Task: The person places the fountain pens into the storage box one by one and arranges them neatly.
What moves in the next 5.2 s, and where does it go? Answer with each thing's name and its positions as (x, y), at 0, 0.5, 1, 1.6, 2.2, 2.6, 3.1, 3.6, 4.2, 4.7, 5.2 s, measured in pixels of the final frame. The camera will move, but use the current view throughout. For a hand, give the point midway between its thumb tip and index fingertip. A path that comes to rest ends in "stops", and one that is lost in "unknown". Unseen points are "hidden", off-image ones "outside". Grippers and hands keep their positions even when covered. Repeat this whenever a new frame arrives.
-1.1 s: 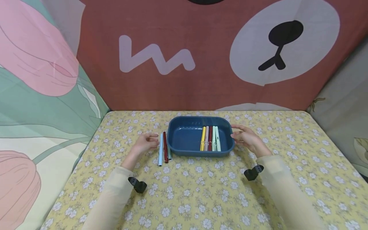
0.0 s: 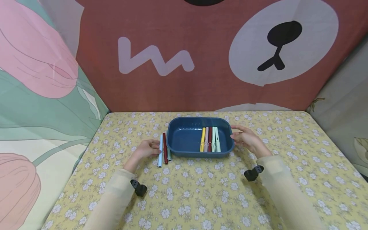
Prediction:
light blue fountain pen: (161, 151) (161, 151) (160, 151) (156, 147) (156, 140) (158, 134) (166, 131) (173, 133) (181, 131) (188, 132) (191, 131)
left hand: (162, 147) (163, 147) (163, 148) (158, 143) (158, 136) (159, 131) (167, 128) (174, 130) (183, 128) (191, 128) (194, 127)

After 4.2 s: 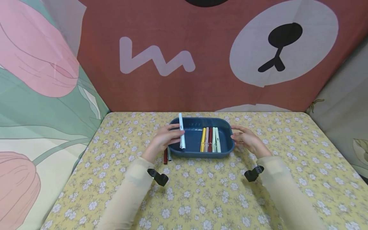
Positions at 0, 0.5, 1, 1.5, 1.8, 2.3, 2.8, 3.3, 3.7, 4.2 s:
light blue fountain pen: (182, 131) (189, 132) (192, 131) (193, 130) (195, 131) (198, 134) (198, 135) stops
left hand: (183, 128) (191, 128) (195, 127) (196, 129) (197, 130) (200, 133) (201, 135) (200, 137) stops

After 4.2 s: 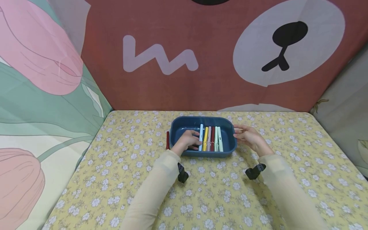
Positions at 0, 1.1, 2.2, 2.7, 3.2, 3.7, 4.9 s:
left hand: (203, 139) (203, 141) (202, 132) (195, 121) (177, 118) (166, 129) (168, 142)

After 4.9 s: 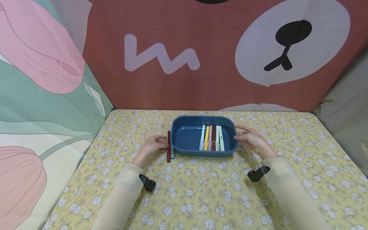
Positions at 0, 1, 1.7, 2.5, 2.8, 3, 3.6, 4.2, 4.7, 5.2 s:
dark red fountain pen: (168, 146) (169, 146) (167, 146) (162, 139) (161, 133) (162, 131) (171, 128) (180, 128) (185, 128) (192, 126)
left hand: (169, 141) (171, 143) (170, 143) (164, 136) (162, 130) (163, 128) (173, 125) (182, 126) (188, 127) (195, 126)

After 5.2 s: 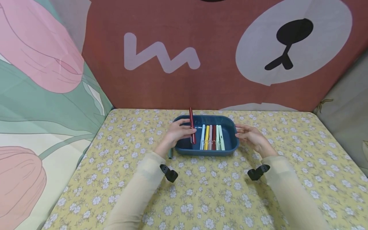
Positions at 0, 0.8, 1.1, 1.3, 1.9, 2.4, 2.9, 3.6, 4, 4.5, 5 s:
dark red fountain pen: (192, 126) (197, 128) (197, 128) (199, 130) (199, 131) (199, 133) (198, 135) stops
left hand: (195, 125) (200, 128) (200, 129) (202, 129) (201, 130) (201, 134) (200, 136) stops

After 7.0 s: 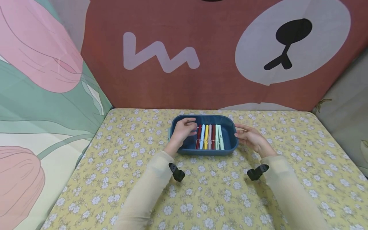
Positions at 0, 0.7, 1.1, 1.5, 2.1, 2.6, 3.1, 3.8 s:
left hand: (197, 122) (176, 117) (167, 124) (166, 131) (168, 137) (170, 139) stops

